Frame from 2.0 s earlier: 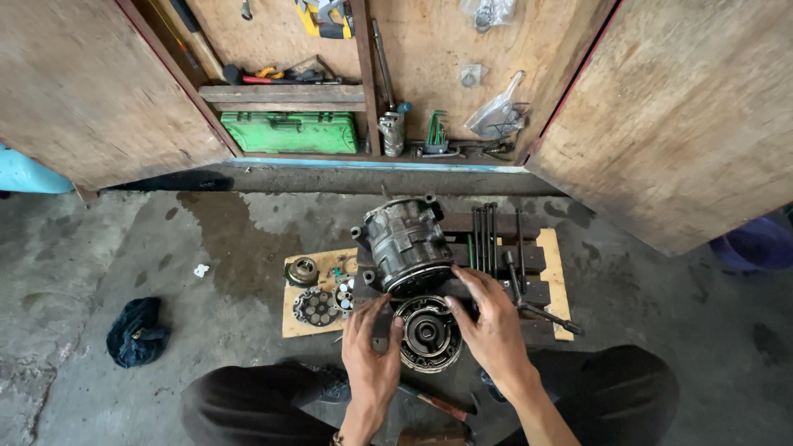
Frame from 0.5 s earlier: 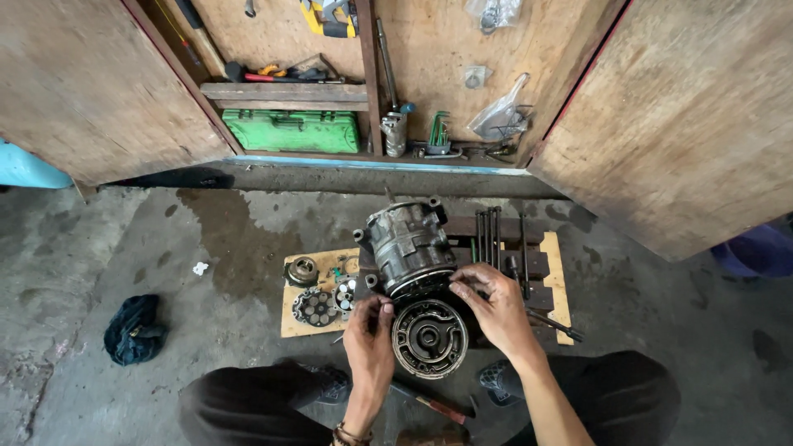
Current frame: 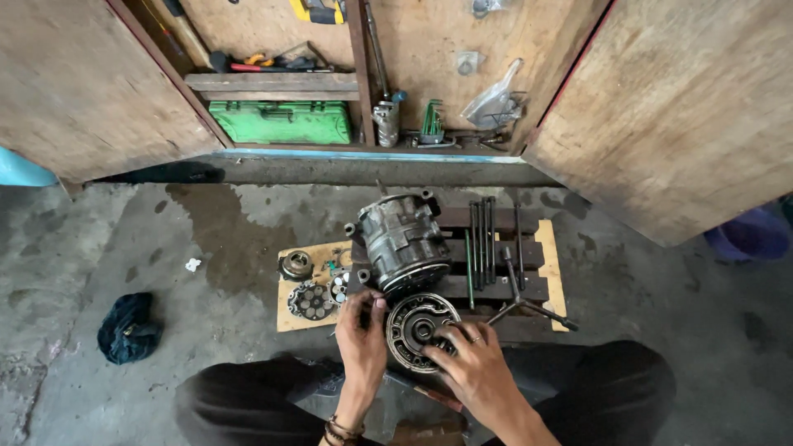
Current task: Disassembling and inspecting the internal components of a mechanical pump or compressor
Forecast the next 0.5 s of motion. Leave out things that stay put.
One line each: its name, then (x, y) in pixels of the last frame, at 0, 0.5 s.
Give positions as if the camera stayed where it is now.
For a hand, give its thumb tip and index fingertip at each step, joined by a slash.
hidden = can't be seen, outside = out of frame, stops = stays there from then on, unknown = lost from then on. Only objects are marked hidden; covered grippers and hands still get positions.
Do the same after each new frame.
round metal end cover with grooved chambers: (423, 331) (430, 348)
right hand: (442, 374)/(426, 349) (446, 378)/(437, 370)

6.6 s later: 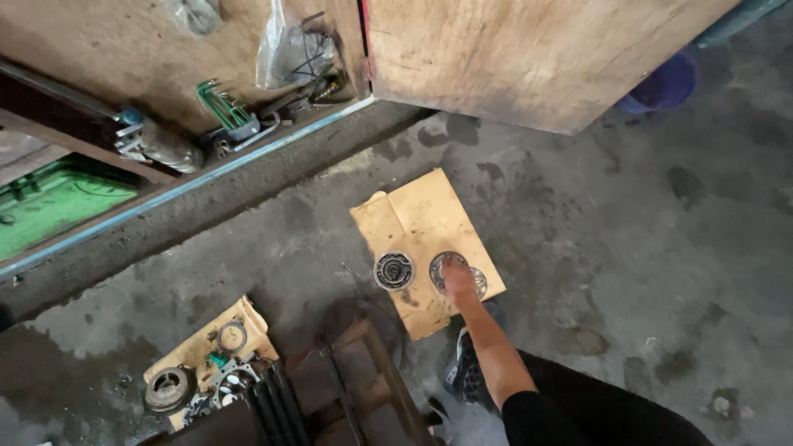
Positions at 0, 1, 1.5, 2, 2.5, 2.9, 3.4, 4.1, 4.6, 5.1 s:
round metal housing with central hub: (449, 270) (451, 264) (451, 264) (451, 264) (449, 264) (457, 257) (462, 259) (462, 263) (466, 267) (466, 268)
right hand: (451, 277)/(446, 257) (456, 293)/(468, 282) (463, 288)/(463, 284) (464, 287)/(471, 277) (448, 277)/(486, 265) (427, 267)/(481, 253) (438, 265)/(480, 252) (437, 267)/(484, 257) (437, 270)/(488, 260) (436, 277)/(489, 261)

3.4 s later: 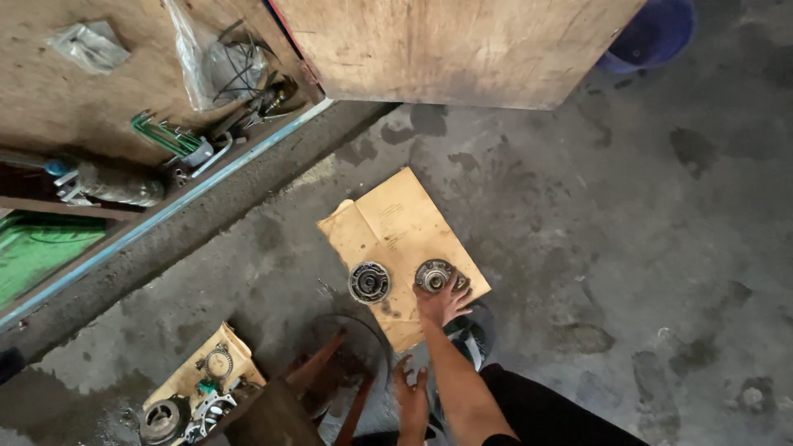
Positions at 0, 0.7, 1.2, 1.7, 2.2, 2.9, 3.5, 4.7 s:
left hand: (422, 369)/(412, 356) (417, 376)/(401, 363) (421, 371)/(408, 355) (421, 356)/(404, 338) (434, 425)/(422, 394) outside outside outside
right hand: (412, 286)/(455, 268) (411, 290)/(459, 274) (410, 293)/(463, 277) (412, 299)/(465, 278) (442, 292)/(488, 274) outside outside outside

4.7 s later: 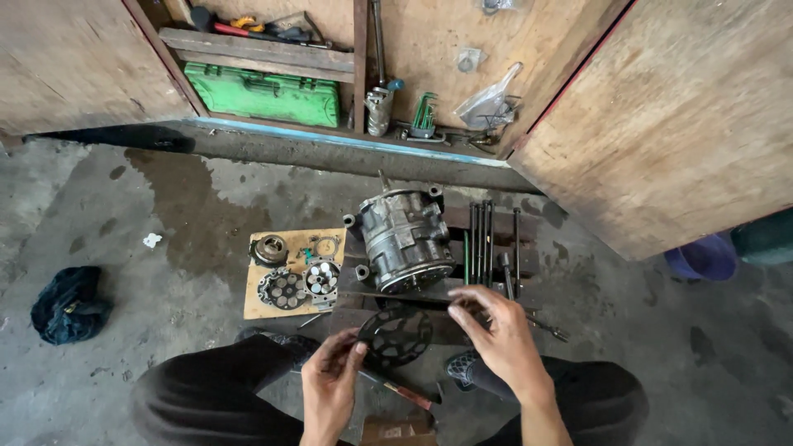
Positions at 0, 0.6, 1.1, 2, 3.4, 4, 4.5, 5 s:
black perforated gasket: (395, 336) (383, 357) (402, 356) (405, 358) (394, 362) (413, 338) (403, 335) (390, 336)
round perforated steel valve plate: (416, 278) (416, 278) (416, 278) (423, 285) (447, 328) (429, 322) (408, 325) (390, 326)
left hand: (362, 351)/(360, 336) (362, 326)/(370, 310) (379, 331)/(380, 296) (381, 334)/(383, 298) (374, 342)/(382, 331) (377, 327)/(380, 315) (367, 323)/(372, 317) (356, 326)/(360, 318)
right hand: (450, 316)/(448, 296) (444, 303)/(458, 270) (443, 302)/(456, 270) (454, 284)/(457, 272) (474, 315)/(469, 306) (466, 324)/(463, 314) (443, 336)/(441, 323) (444, 324)/(435, 307)

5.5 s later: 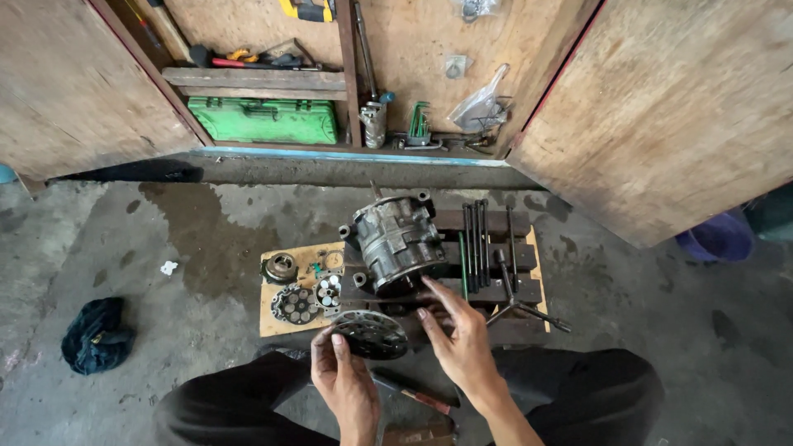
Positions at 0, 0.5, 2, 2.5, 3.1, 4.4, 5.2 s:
right hand: (419, 317)/(424, 278) (421, 307)/(429, 272) (420, 295)/(436, 275) (426, 292)/(441, 265) (425, 292)/(436, 269) (408, 296)/(393, 283) (418, 317)/(421, 283)

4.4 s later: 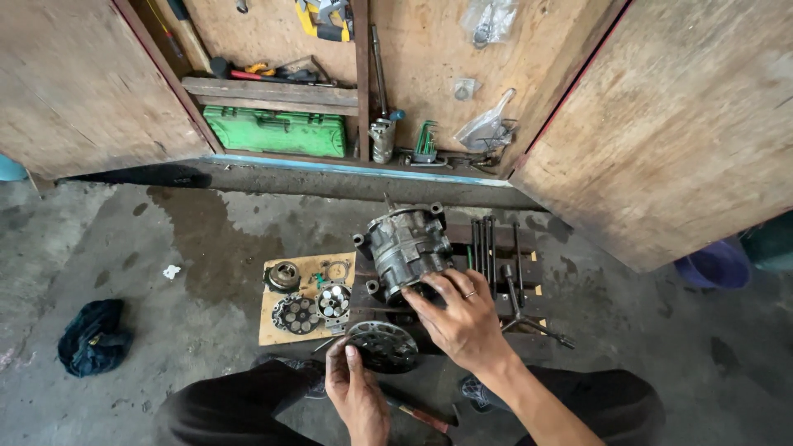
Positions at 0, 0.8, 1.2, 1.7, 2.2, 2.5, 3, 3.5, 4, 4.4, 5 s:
black perforated gasket: (383, 354) (382, 352) (378, 353) (378, 354) (374, 354) (369, 355) stops
left hand: (350, 350)/(352, 338) (348, 348)/(353, 336) (344, 350)/(347, 337) (342, 351)/(346, 339) (342, 351)/(345, 341) (339, 352)/(340, 341) (339, 352)/(341, 340) (339, 352)/(340, 341) stops
right hand: (418, 302)/(405, 288) (427, 322)/(430, 290) (412, 326)/(414, 288) (412, 319)/(412, 296) (404, 335)/(413, 287) (414, 329)/(413, 292) (414, 324)/(412, 293) (426, 322)/(436, 294) (439, 303)/(451, 281) (445, 293)/(448, 281) (452, 293)/(445, 281)

